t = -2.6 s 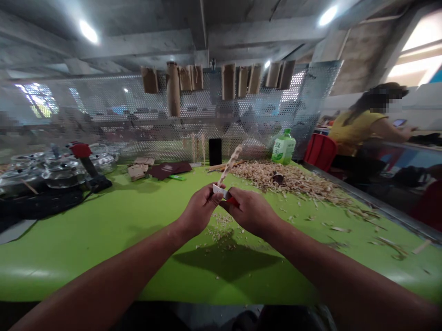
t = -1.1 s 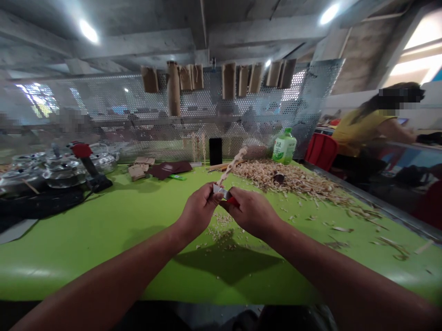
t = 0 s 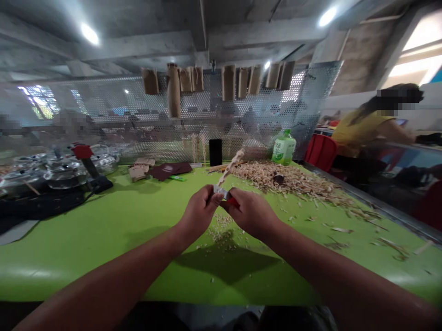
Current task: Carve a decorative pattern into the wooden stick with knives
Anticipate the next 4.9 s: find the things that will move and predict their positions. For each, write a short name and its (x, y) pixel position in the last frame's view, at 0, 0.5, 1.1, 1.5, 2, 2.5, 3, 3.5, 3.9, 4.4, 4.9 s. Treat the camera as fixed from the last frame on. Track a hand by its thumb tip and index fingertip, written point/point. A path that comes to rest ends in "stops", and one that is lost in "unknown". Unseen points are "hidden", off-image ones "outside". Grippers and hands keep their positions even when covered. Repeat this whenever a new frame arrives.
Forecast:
carved wooden stick: (227, 172) (227, 173) (225, 171) (226, 173) (227, 173) (227, 175) (227, 171) (216, 171) (220, 173) (221, 174) (224, 175)
red-handled utility knife: (231, 199) (231, 200) (230, 199) (231, 199) (230, 199) (231, 198) (232, 195) (243, 187) (241, 188) (238, 190) (237, 191)
left hand: (223, 192)/(219, 198) (223, 192)/(220, 199) (223, 193)/(224, 197) (222, 192)/(220, 201) (222, 192)/(218, 200) (222, 191)/(214, 204) (221, 189)/(220, 201) (215, 186)/(220, 192) (218, 188)/(223, 191) stops
right hand: (223, 203)/(233, 206) (223, 203)/(233, 207) (223, 204)/(231, 206) (225, 203)/(233, 206) (223, 203)/(233, 207) (227, 201)/(235, 203) (221, 199)/(232, 202) (237, 180)/(233, 185) (233, 186)/(239, 194) (231, 188)/(238, 196) (229, 188)/(236, 202)

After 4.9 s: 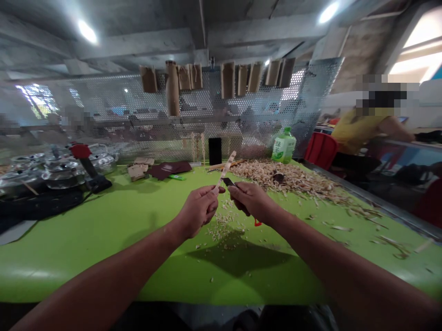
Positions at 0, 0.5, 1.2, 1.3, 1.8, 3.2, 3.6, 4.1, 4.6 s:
carved wooden stick: (223, 174) (222, 169) (223, 166) (224, 166) (225, 168) (211, 163) (214, 164) (224, 166) (228, 168)
left hand: (219, 190)/(224, 192) (219, 188)/(224, 188) (220, 189)/(224, 187) (221, 190)/(225, 186) (223, 191)/(223, 195) (212, 185)/(216, 181) (217, 186)/(220, 185) (221, 191)/(222, 183) (223, 192)/(226, 187)
right hand: (228, 187)/(236, 201) (232, 186)/(239, 195) (223, 197)/(231, 200) (223, 196)/(230, 199) (223, 196)/(232, 199) (229, 188)/(236, 195) (225, 194)/(232, 199) (223, 197)/(230, 202) (223, 197)/(232, 202)

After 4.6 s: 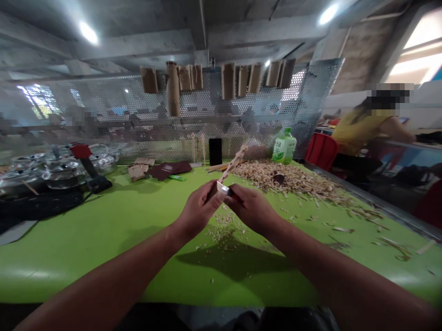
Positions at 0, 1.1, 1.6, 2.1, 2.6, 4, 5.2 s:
carved wooden stick: (229, 169) (231, 174) (232, 175) (231, 176) (232, 176) (230, 172) (234, 176)
left hand: (223, 193)/(227, 188) (224, 197)/(219, 200) (224, 197)/(217, 202) (225, 197)/(218, 203) (226, 199)/(220, 199) (227, 196)/(221, 200) (224, 198)/(218, 203)
right hand: (223, 198)/(232, 203) (221, 207)/(231, 207) (225, 203)/(232, 207) stops

